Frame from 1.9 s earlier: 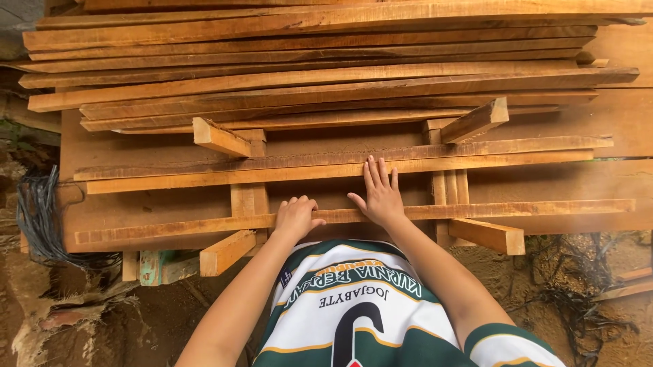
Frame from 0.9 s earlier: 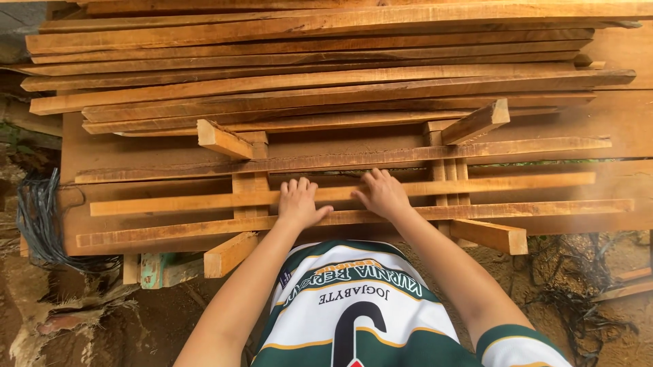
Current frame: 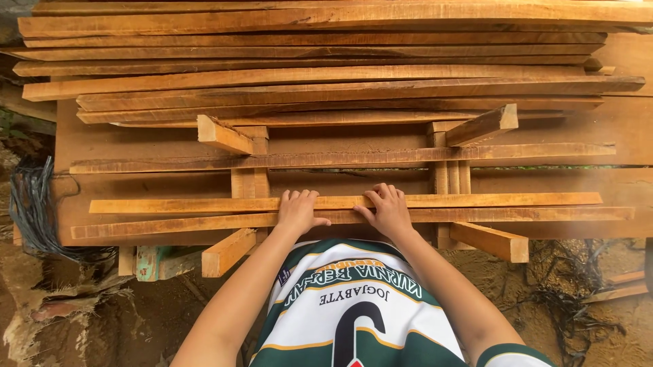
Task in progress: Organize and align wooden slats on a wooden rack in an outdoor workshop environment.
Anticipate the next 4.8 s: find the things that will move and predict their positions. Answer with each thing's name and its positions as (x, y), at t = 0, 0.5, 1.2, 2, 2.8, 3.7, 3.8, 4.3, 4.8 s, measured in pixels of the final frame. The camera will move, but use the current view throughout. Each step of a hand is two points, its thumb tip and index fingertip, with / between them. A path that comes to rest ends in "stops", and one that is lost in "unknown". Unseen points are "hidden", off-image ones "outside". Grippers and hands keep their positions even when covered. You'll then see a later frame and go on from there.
shorter yellow wooden slat: (344, 202) (349, 207) (347, 200) (346, 180) stops
tan wooden slat with tapered end: (357, 91) (357, 91) (357, 91) (357, 91) (363, 102) (345, 204) (345, 203) (343, 217) (343, 216)
left hand: (327, 223)/(315, 196) (329, 225)/(316, 200) (326, 210)/(316, 194) (323, 132)/(306, 98) (315, 127)/(303, 101) (334, 210)/(325, 199) (330, 211)/(323, 197) (330, 234)/(320, 208) (331, 230)/(319, 211)
right hand: (357, 208)/(366, 195) (349, 211)/(371, 204) (357, 210)/(366, 190) (374, 123)/(394, 91) (391, 125)/(397, 108) (357, 215)/(361, 196) (357, 212)/(359, 195) (350, 219)/(364, 210) (350, 221)/(367, 208)

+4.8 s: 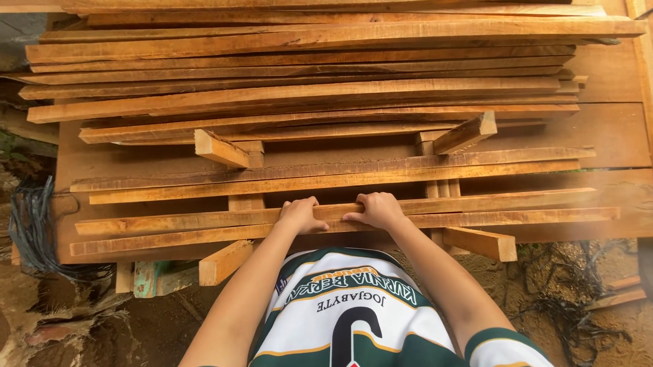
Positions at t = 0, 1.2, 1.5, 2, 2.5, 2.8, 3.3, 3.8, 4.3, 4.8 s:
shorter yellow wooden slat: (337, 180) (337, 180) (337, 180) (342, 186) (345, 196) stops
left hand: (327, 228)/(315, 210) (332, 236)/(325, 206) (331, 235)/(323, 202) (334, 232)/(314, 181) (331, 233)/(312, 191) stops
right hand: (345, 218)/(361, 206) (342, 222)/(357, 204) (343, 207)/(357, 178) (343, 204)/(355, 179) (343, 200)/(357, 190) (342, 199)/(356, 190) (343, 204)/(362, 196) (345, 217)/(361, 198) (345, 217)/(361, 198) (344, 205)/(361, 197)

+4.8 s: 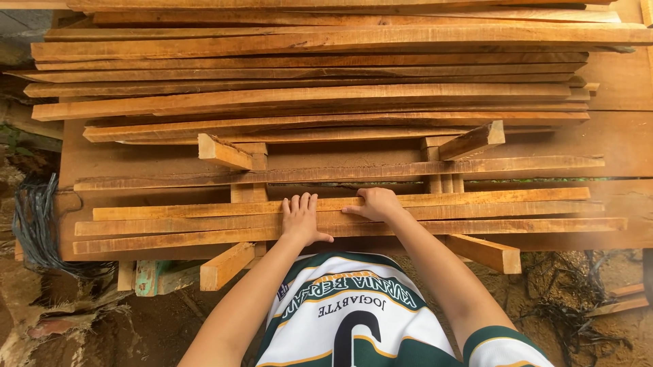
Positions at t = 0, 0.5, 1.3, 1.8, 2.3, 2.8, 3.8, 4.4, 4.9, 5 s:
dark rough-edged wooden slat: (340, 172) (340, 172) (342, 191) (342, 190) (349, 188) (343, 185) (348, 185) stops
left hand: (332, 240)/(313, 196) (330, 242)/(312, 197) (335, 242)/(312, 191) (335, 240)/(311, 190) (316, 240)/(317, 192) (324, 236)/(340, 196) (335, 242)/(332, 188) (340, 225)/(326, 183) (342, 242)/(328, 187) (341, 243)/(329, 189)
right hand: (343, 209)/(360, 201) (341, 211)/(358, 201) (351, 197)/(357, 188) (341, 199)/(359, 190) (338, 211)/(358, 194) (340, 205)/(362, 192) stops

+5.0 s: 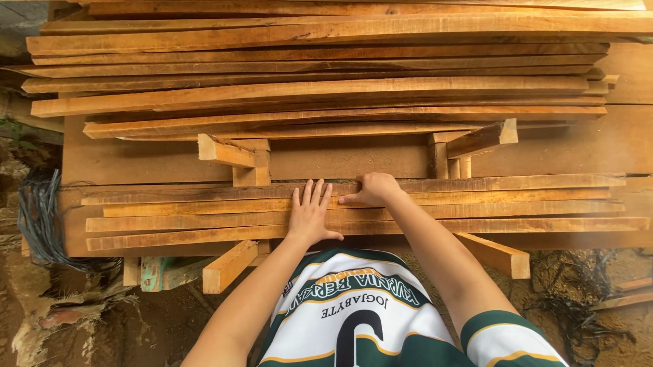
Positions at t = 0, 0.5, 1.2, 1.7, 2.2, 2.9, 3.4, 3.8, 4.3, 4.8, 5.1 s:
long orange-brown wooden slat: (364, 228) (364, 228) (364, 228) (364, 228) (364, 228) (351, 226) (337, 201) (364, 172) (356, 167) stops
left hand: (341, 240)/(329, 185) (319, 238)/(328, 191) (316, 237)/(327, 195) (311, 236)/(321, 213) (323, 237)/(322, 212) (312, 234)/(318, 218) (318, 206)/(324, 189) (331, 202)/(324, 178) (338, 214)/(321, 180) (332, 224)/(317, 191) (327, 185)/(307, 154)
right hand: (340, 203)/(359, 188) (344, 220)/(353, 185) (360, 238)/(351, 198) (367, 231)/(356, 206) (358, 238)/(355, 206) (365, 228)/(362, 220) (372, 207)/(368, 196) (360, 180)/(357, 168) (357, 199)/(366, 179) (354, 207)/(363, 189) (361, 165)/(371, 155)

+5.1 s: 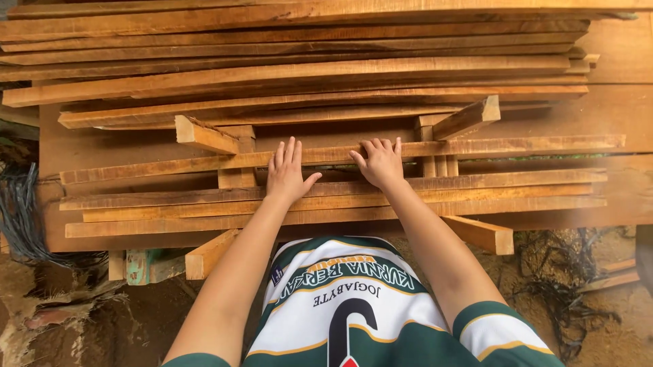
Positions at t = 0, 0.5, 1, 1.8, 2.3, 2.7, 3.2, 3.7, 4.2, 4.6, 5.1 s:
long orange-brown wooden slat: (345, 154) (347, 170) (349, 169) (353, 166) (352, 158) (341, 176) (335, 202) (330, 200) (330, 200) (334, 202) (336, 207)
shorter yellow wooden slat: (340, 202) (340, 202) (340, 202) (340, 202) (343, 183) (337, 177) stops
dark rough-edged wooden slat: (336, 189) (336, 189) (340, 193) (340, 194) (338, 175) (333, 164) stops
left hand: (318, 175)/(298, 144) (317, 189)/(302, 160) (324, 201)/(317, 189) (336, 215)/(321, 190) (337, 195)/(335, 176) (341, 213)/(340, 211) (319, 212)/(310, 193) (322, 210)/(310, 191) (321, 212)/(308, 193) (324, 221)/(307, 196) (320, 227)/(306, 199)
right hand: (352, 154)/(362, 144) (357, 174)/(371, 165) (358, 177)/(369, 163) (358, 174)/(369, 161) (352, 165)/(364, 148) (352, 184)/(367, 172) (348, 210)/(359, 194) (347, 205)/(360, 193) (343, 205)/(359, 195) (346, 211)/(362, 198) (351, 214)/(359, 198)

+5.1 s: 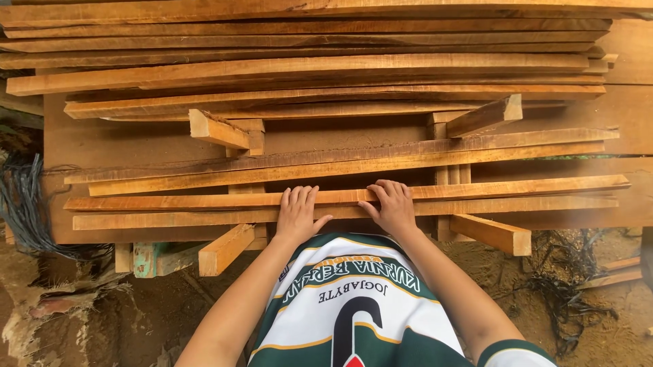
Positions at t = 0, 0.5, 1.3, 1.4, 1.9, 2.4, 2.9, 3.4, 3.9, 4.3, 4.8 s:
long orange-brown wooden slat: (347, 196) (348, 195) (341, 194) (337, 183) (358, 166) (355, 167) (353, 166) (353, 167) (349, 166) (351, 167) (353, 171)
shorter yellow wooden slat: (347, 167) (347, 167) (347, 167) (347, 167) (349, 183) (351, 193) stops
dark rough-edged wooden slat: (344, 155) (344, 155) (344, 155) (344, 155) (346, 175) (348, 180) stops
left hand: (329, 216)/(316, 188) (328, 218)/(314, 188) (327, 204)/(316, 187) (328, 195)/(318, 176) (329, 181)/(317, 158) (324, 180)/(318, 156) (328, 186)/(324, 179) (332, 193)/(313, 163) (337, 202)/(313, 159) (342, 212)/(315, 161) (327, 222)/(329, 178)
right hand: (361, 204)/(369, 187) (353, 210)/(367, 186) (363, 203)/(368, 181) (363, 190)/(370, 172) (364, 176)/(376, 163) (365, 178)/(373, 161) (362, 175)/(367, 161) (362, 180)/(374, 157) (359, 175)/(375, 163) (359, 175)/(373, 164) (360, 179)/(370, 165)

